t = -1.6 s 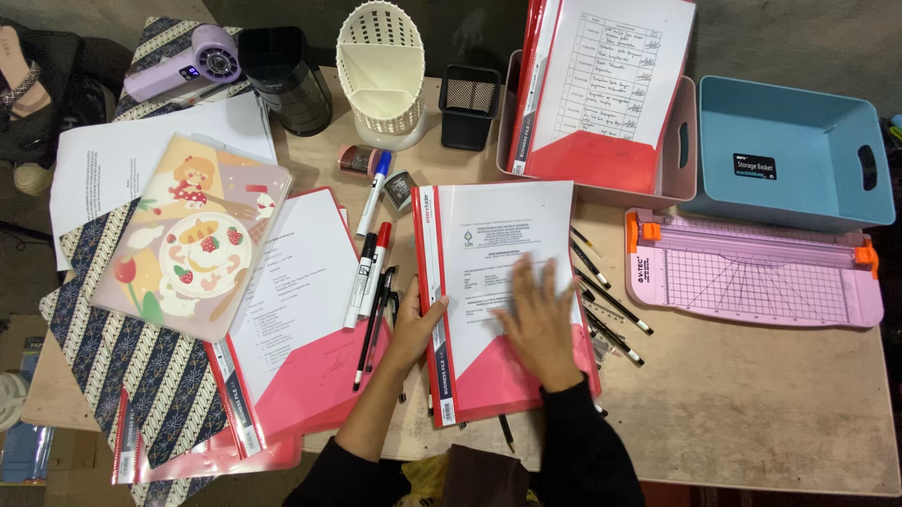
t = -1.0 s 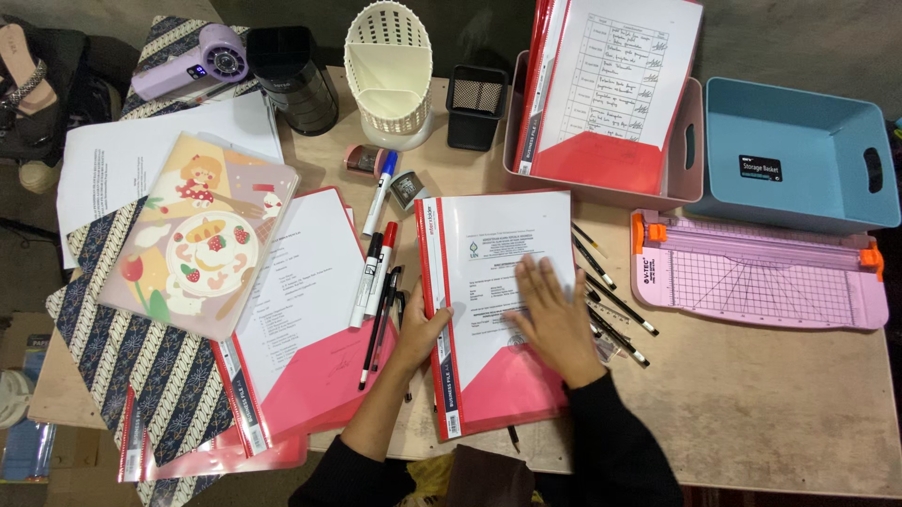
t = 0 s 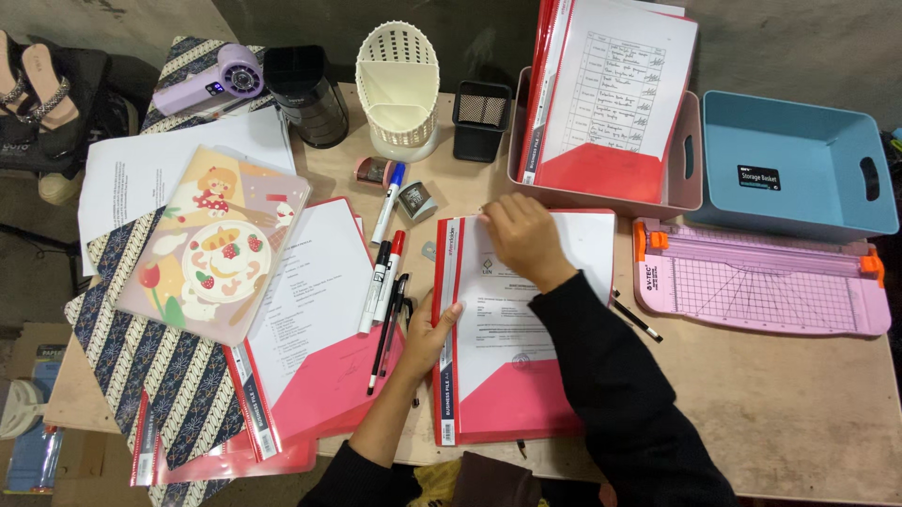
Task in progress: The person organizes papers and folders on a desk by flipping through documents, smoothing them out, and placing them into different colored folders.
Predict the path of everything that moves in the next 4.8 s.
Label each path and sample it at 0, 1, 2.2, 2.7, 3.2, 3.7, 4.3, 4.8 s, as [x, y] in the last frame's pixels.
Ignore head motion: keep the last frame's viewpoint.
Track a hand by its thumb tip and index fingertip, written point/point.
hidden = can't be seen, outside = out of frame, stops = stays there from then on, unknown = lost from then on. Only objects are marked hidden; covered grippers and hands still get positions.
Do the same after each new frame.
red clear-front folder with printed letter: [521, 327] [519, 323] [505, 301] [465, 262] [466, 255] [468, 270] [476, 268] [503, 300]
left hand: [459, 303]/[459, 286] [458, 301]/[455, 286] [443, 293]/[437, 273] [405, 282]/[395, 264] [397, 280]/[385, 263] [402, 282]/[383, 263] [412, 282]/[395, 262] [442, 291]/[429, 265]
right hand: [482, 214]/[492, 215] [602, 195]/[596, 210] [596, 240]/[571, 245] [591, 286]/[576, 301] [537, 341]/[524, 346] [543, 327]/[531, 328] [601, 303]/[591, 315] [586, 267]/[591, 266]

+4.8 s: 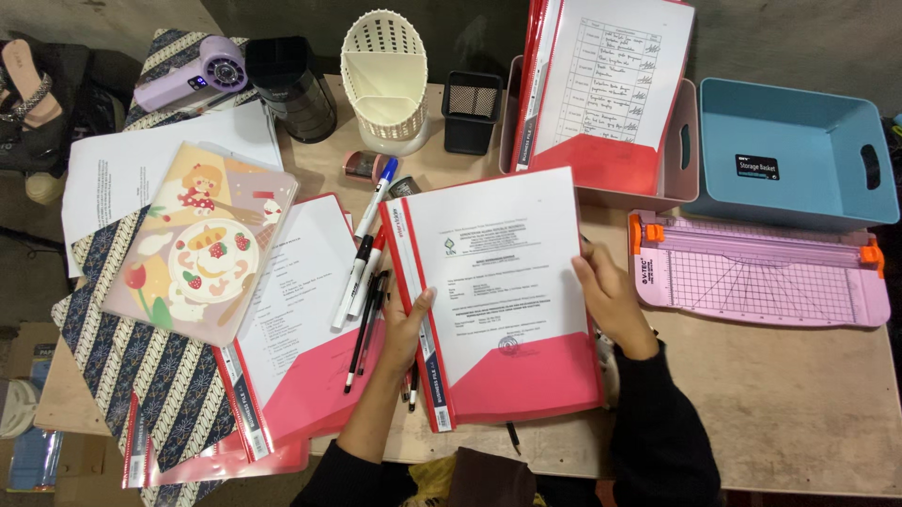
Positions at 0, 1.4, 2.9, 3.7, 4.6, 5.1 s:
red clear-front folder with printed letter: [493, 297] [503, 316] [502, 314] [486, 290] [454, 261] [445, 256]
left hand: [431, 289]/[419, 262] [447, 302]/[445, 280] [442, 305]/[444, 295] [423, 297]/[417, 275] [392, 284]/[387, 267] [378, 283]/[374, 269]
right hand: [577, 262]/[582, 261] [525, 212]/[526, 183] [598, 192]/[582, 183] [579, 216]/[558, 230] [590, 296]/[573, 306] [471, 375]/[469, 370]

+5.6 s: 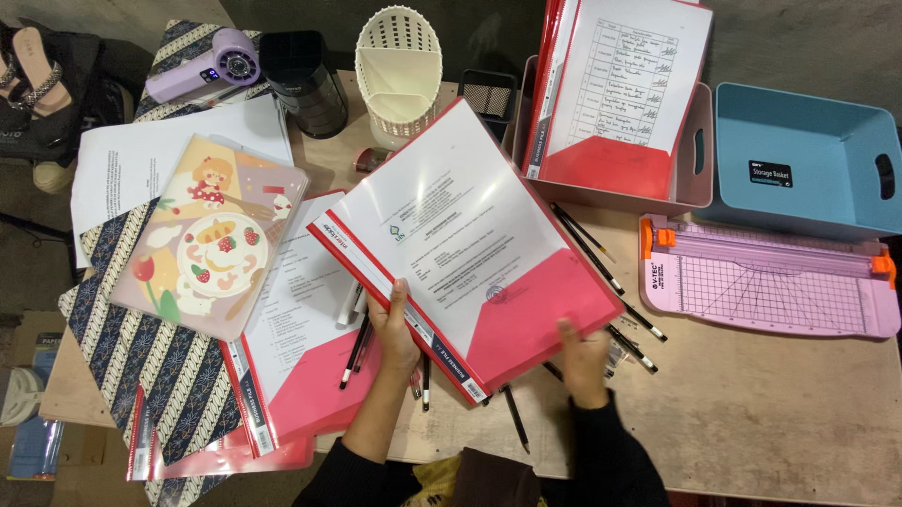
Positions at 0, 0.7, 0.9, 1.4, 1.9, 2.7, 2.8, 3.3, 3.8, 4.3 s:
red clear-front folder with printed letter: [465, 253] [502, 293] [509, 304] [507, 313] [502, 311] stops
left hand: [397, 283]/[387, 263] [441, 290]/[440, 275] [433, 298]/[434, 273] [448, 298]/[447, 281] [445, 296]/[444, 282] stops
right hand: [562, 316]/[559, 336] [478, 286]/[505, 236] [410, 302]/[431, 240] [503, 261]/[538, 215] [438, 309]/[468, 250] [465, 294]/[499, 239] [436, 316]/[465, 257] [515, 269]/[550, 226] [430, 324]/[449, 264] [519, 271]/[554, 229]

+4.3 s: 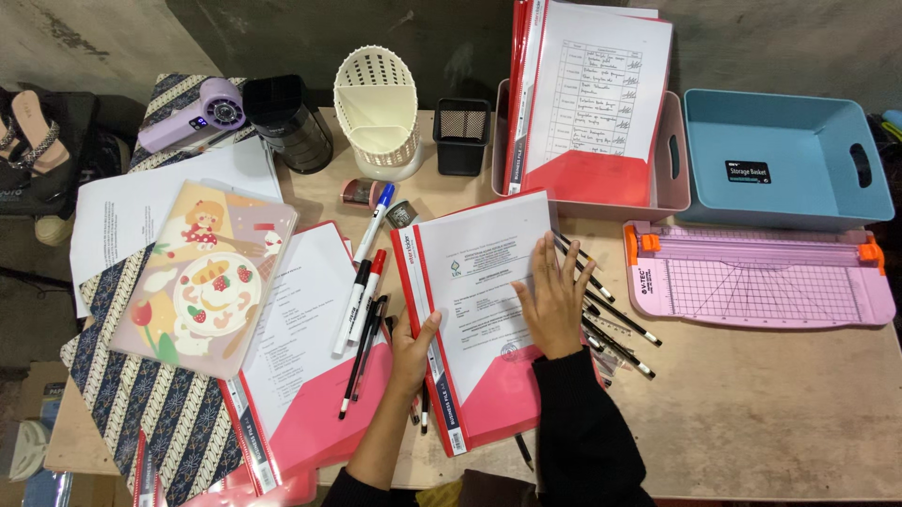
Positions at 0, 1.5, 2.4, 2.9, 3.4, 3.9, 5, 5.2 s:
red clear-front folder with printed letter: [498, 320] [495, 320] [495, 319] [497, 319] [492, 318] [482, 309] [477, 289] [478, 287]
left hand: [437, 313]/[437, 302] [433, 312]/[432, 297] [433, 310]/[434, 300] [435, 312]/[434, 302] [432, 310]/[431, 299] [424, 308]/[420, 291] [438, 319]/[410, 284] [436, 315]/[412, 283]
right hand: [512, 284]/[541, 240] [430, 351]/[444, 288] [452, 327]/[466, 275] [482, 302]/[498, 255] [455, 330]/[479, 270] [489, 299]/[511, 248] [478, 312]/[503, 260] [437, 344]/[451, 286]

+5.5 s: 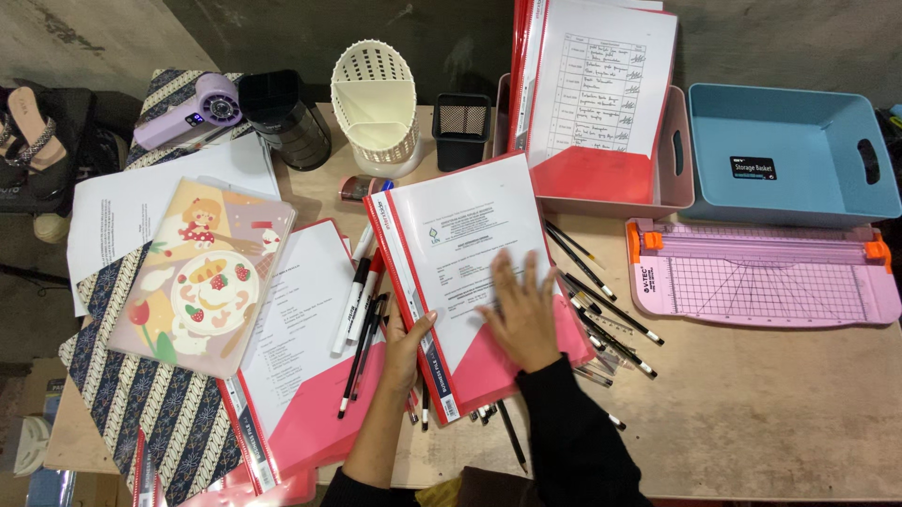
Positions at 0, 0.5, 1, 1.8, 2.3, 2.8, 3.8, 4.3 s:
red clear-front folder with printed letter: [476, 286] [480, 286] [478, 285] [477, 283] [470, 277] [467, 278] [465, 274] [459, 255]
left hand: [433, 314]/[415, 283] [435, 309]/[427, 287] [433, 310]/[423, 285] [433, 309]/[419, 283] [432, 308]/[420, 282] [427, 309]/[413, 282] [426, 307]/[411, 282] [423, 316]/[394, 281]
right hand: [476, 303]/[499, 254] [442, 337]/[461, 279] [478, 306]/[495, 257] [455, 322]/[470, 270] [437, 343]/[449, 286] [489, 299]/[510, 252] [504, 294]/[528, 250] [439, 344]/[448, 289]

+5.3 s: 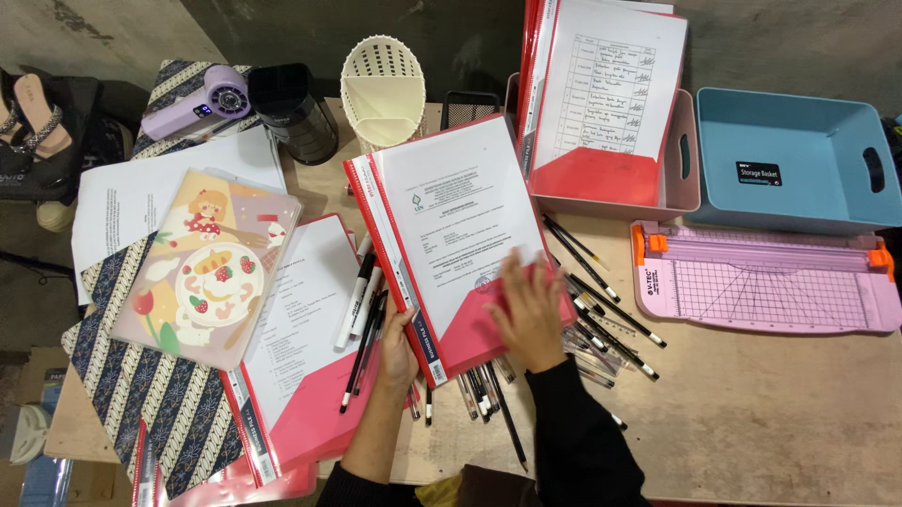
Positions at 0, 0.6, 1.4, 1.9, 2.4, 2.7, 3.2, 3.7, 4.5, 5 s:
red clear-front folder with printed letter: [458, 248] [454, 244] [437, 240] [434, 233] [524, 246] [743, 274] outside outside [868, 424] [811, 302]
left hand: [411, 309]/[403, 273] [408, 310]/[398, 274] [398, 310]/[388, 276] [399, 317]/[388, 281] [445, 323]/[441, 291] [583, 327]/[593, 292] [735, 375]/[756, 351] [723, 371]/[727, 360] [697, 367]/[697, 366] [685, 322]/[673, 257]
right hand: [485, 306]/[509, 256] [485, 305]/[504, 256] [467, 321]/[497, 266] [496, 298]/[536, 252] [583, 321]/[601, 288] [704, 364]/[726, 345] [827, 459]/[854, 457] [819, 462]/[839, 458] [832, 466]/[862, 464] [800, 390]/[816, 369]

